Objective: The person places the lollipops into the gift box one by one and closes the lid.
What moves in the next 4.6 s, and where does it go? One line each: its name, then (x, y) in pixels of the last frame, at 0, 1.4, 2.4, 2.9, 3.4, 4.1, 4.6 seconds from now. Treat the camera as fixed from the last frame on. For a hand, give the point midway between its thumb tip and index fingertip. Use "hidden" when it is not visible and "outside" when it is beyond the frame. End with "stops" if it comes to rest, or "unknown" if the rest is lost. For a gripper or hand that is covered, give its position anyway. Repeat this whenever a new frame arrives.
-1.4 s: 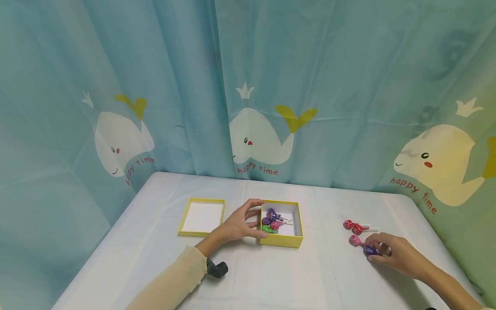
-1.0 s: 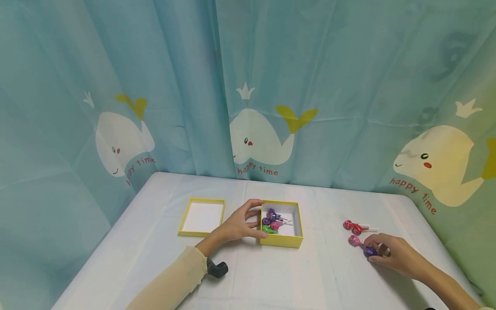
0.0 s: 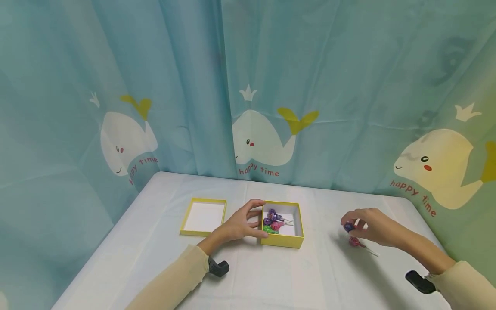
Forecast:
purple lollipop: (349, 226) (296, 192) (273, 218) (270, 226) stops
right hand: (346, 232) (295, 196) (272, 221) (269, 229) stops

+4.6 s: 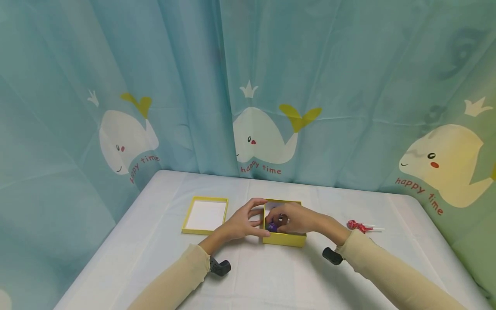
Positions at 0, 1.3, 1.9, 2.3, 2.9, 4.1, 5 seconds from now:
pink lollipop: (357, 240) (357, 240) (357, 240) (357, 240) (357, 240) (357, 242) (337, 210)
right hand: (273, 230) (297, 212) (332, 221) (349, 234) (356, 243) (354, 245) (333, 215)

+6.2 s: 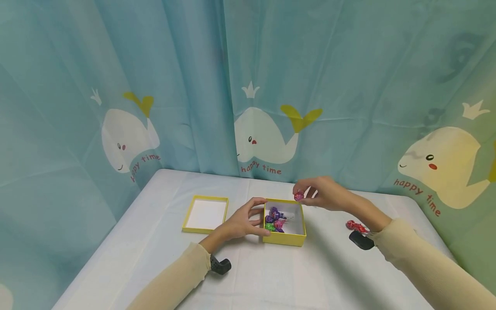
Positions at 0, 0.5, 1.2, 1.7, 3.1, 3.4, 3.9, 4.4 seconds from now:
pink lollipop: (298, 196) (283, 203) (275, 219) (274, 223) stops
right hand: (297, 201) (280, 208) (272, 224) (271, 226) (274, 223) (277, 218) (290, 208) (310, 210)

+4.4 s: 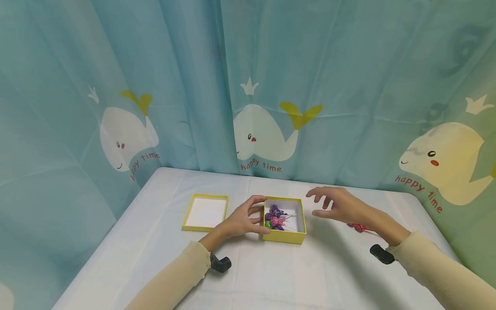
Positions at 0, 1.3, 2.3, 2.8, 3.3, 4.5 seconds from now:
red lollipop: (360, 227) (360, 227) (361, 227) (361, 226) (353, 214) (321, 186)
right hand: (310, 208) (360, 229) (359, 232) (360, 230) (351, 216) (319, 191)

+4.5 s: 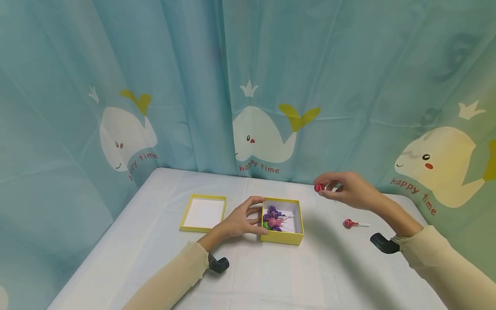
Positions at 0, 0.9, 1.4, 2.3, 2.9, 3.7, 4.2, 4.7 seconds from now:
red lollipop: (319, 187) (285, 195) (280, 205) (279, 213) (277, 216) (279, 215) (277, 215) (274, 214)
right hand: (317, 192) (283, 199) (278, 209) (275, 221) (275, 223) (276, 219) (276, 218) (271, 219)

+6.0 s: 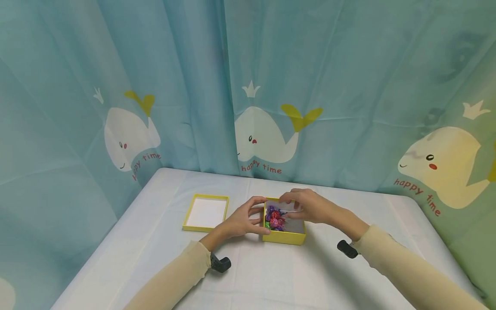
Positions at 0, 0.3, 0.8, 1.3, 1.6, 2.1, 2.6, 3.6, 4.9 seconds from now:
red lollipop: (350, 223) (350, 223) (350, 223) (350, 223) (350, 223) (350, 223) (351, 223) (351, 214) (318, 185)
right hand: (282, 212) (288, 209) (304, 209) (334, 213) (346, 218) (350, 224) (350, 227) (349, 219) (317, 190)

